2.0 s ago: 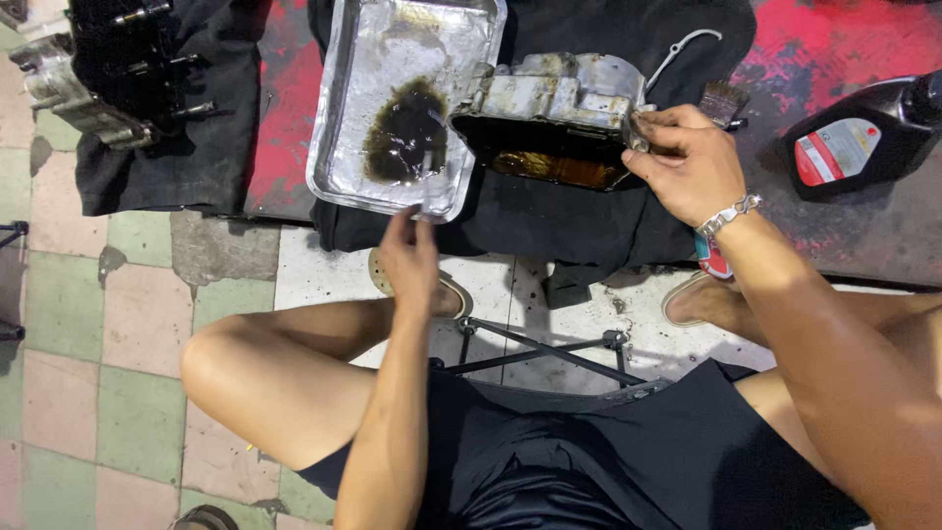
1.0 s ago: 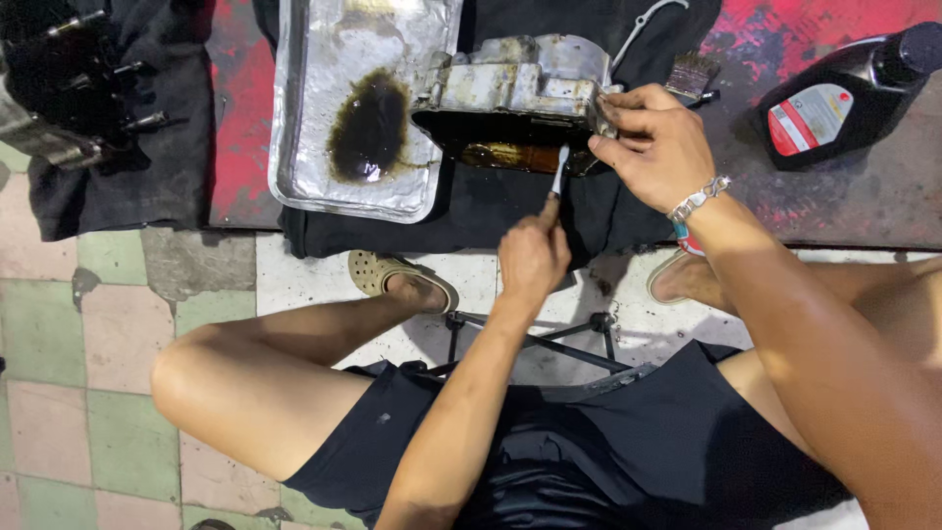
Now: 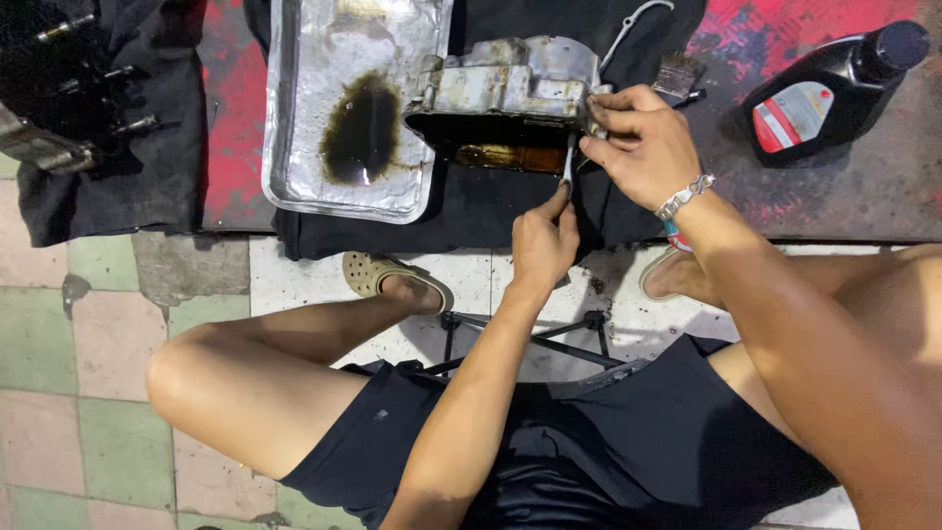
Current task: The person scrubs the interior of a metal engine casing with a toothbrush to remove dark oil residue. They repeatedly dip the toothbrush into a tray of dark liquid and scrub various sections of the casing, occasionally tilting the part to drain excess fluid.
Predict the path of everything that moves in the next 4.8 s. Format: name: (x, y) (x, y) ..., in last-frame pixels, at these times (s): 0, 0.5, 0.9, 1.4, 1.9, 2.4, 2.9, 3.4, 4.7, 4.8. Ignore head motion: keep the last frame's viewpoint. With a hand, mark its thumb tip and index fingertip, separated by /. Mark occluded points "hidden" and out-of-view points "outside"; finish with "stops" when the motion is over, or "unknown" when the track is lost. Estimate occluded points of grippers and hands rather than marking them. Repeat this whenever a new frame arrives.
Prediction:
white toothbrush: (568, 168) (517, 162) (534, 167) (531, 154) (527, 163) (509, 165) (514, 182) (507, 181) (514, 180) (511, 159)
left hand: (566, 213)/(564, 190) (516, 209)/(513, 176) (530, 210)/(528, 170) (527, 188)/(525, 152) (519, 205)/(521, 165) (504, 206)/(502, 176) (501, 223)/(501, 191) (499, 222)/(496, 190) (516, 226)/(511, 205) (513, 202)/(507, 192)

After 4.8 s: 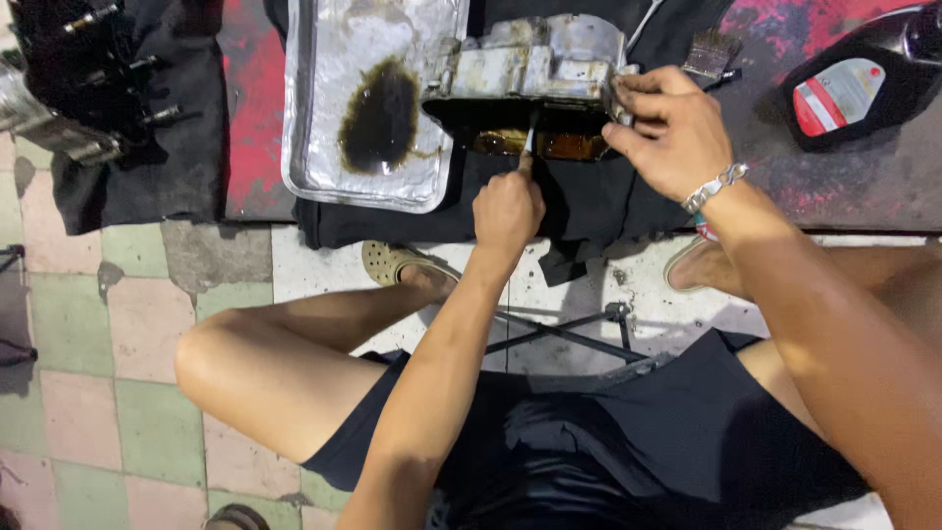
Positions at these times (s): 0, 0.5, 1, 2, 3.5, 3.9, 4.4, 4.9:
white toothbrush: (528, 144) (520, 162) (488, 148) (485, 166) (515, 170) (530, 160) (547, 170) (546, 155)
left hand: (530, 188)/(524, 179) (515, 207)/(511, 170) (478, 188)/(481, 148) (492, 217)/(486, 190) (519, 218)/(515, 190) (534, 204)/(531, 176) (545, 215)/(543, 184) (539, 193)/(536, 164)

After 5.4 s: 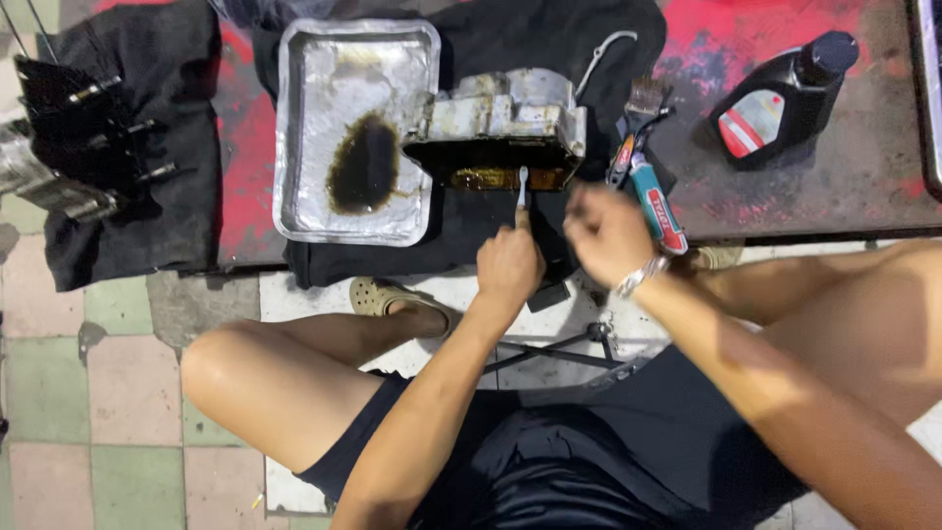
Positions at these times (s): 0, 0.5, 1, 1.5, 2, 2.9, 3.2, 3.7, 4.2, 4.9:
metal engine casing: (495, 131) (495, 131) (509, 121) (515, 123) (516, 122) (500, 95) (493, 73) (512, 94) (516, 104) (530, 102)
white toothbrush: (523, 199) (554, 198) (538, 180) (546, 179) (544, 177) (522, 170) (531, 177) (560, 195) (574, 192) (578, 187)
left hand: (523, 243)/(514, 203) (472, 213)/(459, 196) (437, 157)/(426, 127) (442, 160)/(429, 131) (440, 159)/(429, 131) (407, 89)/(398, 70) (394, 90)/(395, 88) (450, 159)/(440, 163) (460, 201)/(449, 220) (350, 229)/(354, 238)
right hand: (565, 218)/(569, 196) (560, 231)/(562, 202) (558, 219)/(553, 187) (574, 211)/(564, 175) (570, 216)/(560, 178) (540, 212)/(533, 177) (550, 208)/(548, 176) (566, 215)/(567, 202) (577, 219)/(570, 217) (576, 209)/(567, 208)

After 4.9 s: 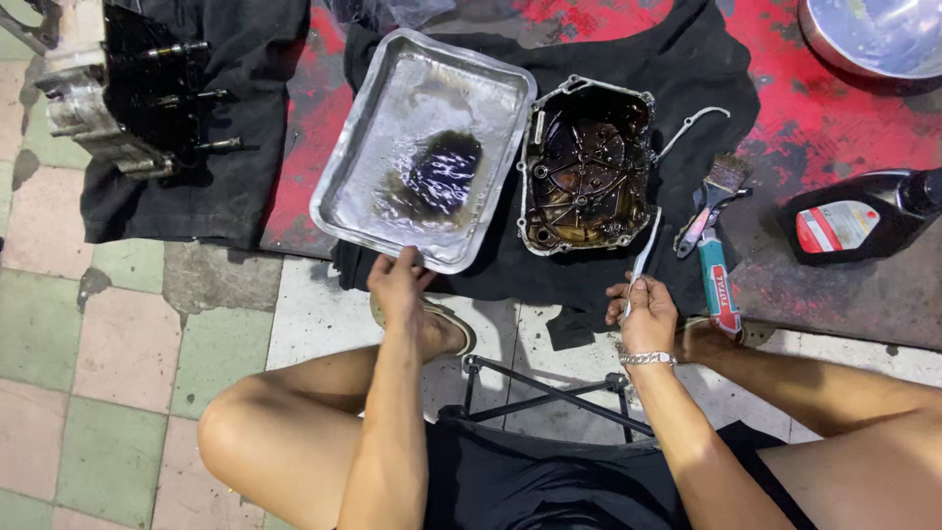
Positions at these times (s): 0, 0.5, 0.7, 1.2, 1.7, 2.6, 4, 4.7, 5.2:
white toothbrush: (643, 258) (647, 254) (650, 253) (660, 246) (666, 244) (662, 241) (685, 250) (687, 250) (673, 232)
rectangular metal tray: (424, 150) (411, 156) (424, 163) (489, 175) (560, 161) (488, 180) (428, 168) stops
left hand: (410, 244)/(410, 253) (381, 262)/(378, 262) (377, 281)/(374, 277) (441, 282)/(438, 278) (530, 280)/(514, 292) (438, 282)/(434, 282) (535, 243)/(544, 243) (524, 200)/(523, 194) (524, 178)/(511, 166)
right hand: (638, 279)/(627, 275) (643, 277)/(632, 273) (646, 276)/(634, 272) (654, 269)/(642, 264) (660, 268)/(647, 262) (658, 268)/(646, 264) (681, 266)/(669, 259) (677, 275)/(666, 269) (674, 276)/(677, 266)

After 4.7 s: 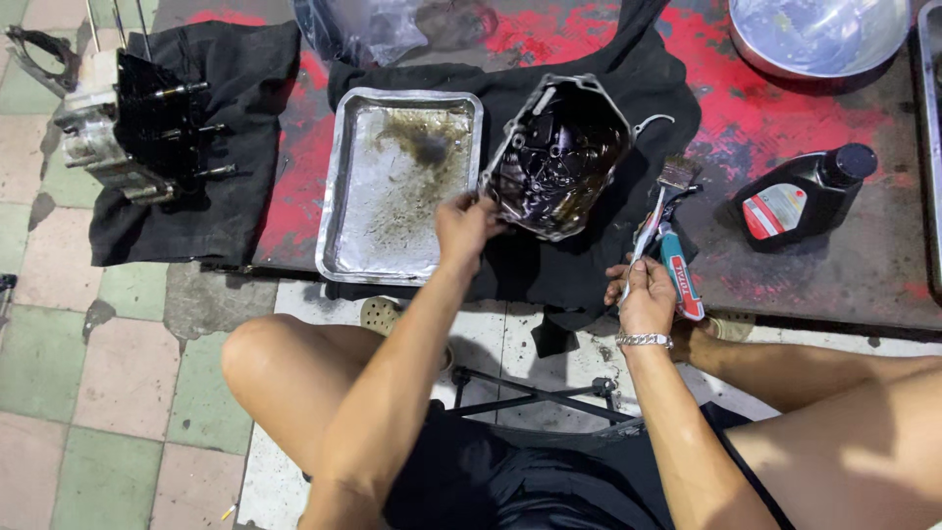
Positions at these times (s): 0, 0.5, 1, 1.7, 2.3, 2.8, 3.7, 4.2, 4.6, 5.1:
metal engine casing: (559, 156) (560, 160) (569, 174) (569, 176) (567, 178) (567, 177) (561, 159) (565, 163) (577, 161) (574, 164)
white toothbrush: (645, 237) (628, 221) (616, 218) (592, 221) (597, 237) (570, 234) (606, 210) (603, 208) (575, 228) (587, 220)
left hand: (489, 201)/(489, 196) (484, 180)/(471, 170) (489, 183)/(482, 172) (496, 201)/(486, 189) (492, 204)/(480, 193) (495, 208)/(482, 196) (493, 171)/(480, 166) (503, 188)/(491, 182) (512, 182)/(505, 151) (513, 180)/(510, 146)
right hand: (637, 260)/(628, 257) (631, 260)/(635, 252) (619, 247)/(628, 233) (598, 241)/(601, 232) (602, 267)/(603, 254) (575, 271)/(575, 256) (622, 239)/(622, 226) (625, 237)/(618, 222) (613, 256)/(609, 236) (612, 244)/(609, 231)

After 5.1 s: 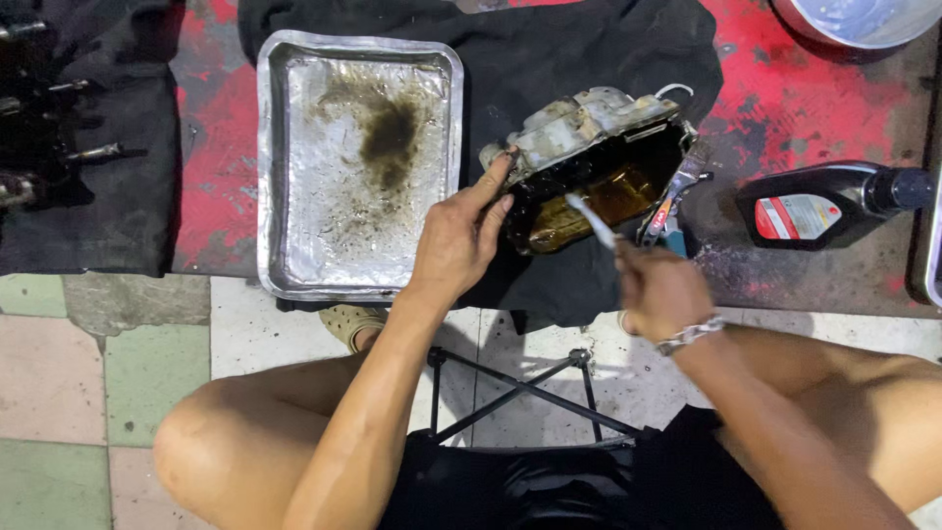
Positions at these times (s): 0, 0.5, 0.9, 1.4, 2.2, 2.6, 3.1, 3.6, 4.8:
metal engine casing: (592, 168) (598, 172) (597, 176) (603, 177) stops
white toothbrush: (596, 224) (606, 232) (603, 237) (634, 235) (634, 223) (642, 218) (648, 216) (628, 227) (606, 207)
left hand: (513, 200)/(509, 152) (513, 197)/(511, 151) (518, 195)/(517, 148) (518, 195)/(520, 148) (529, 196)/(532, 148) (527, 196)/(531, 148) (526, 196)/(527, 147) stops
right hand: (627, 261)/(622, 237) (626, 277)/(623, 245) (624, 277)/(621, 252) (653, 283)/(652, 254) (656, 275)/(654, 251) (652, 273)/(650, 253) (654, 275)/(654, 254) (646, 282)/(644, 251) (630, 238)/(624, 215)

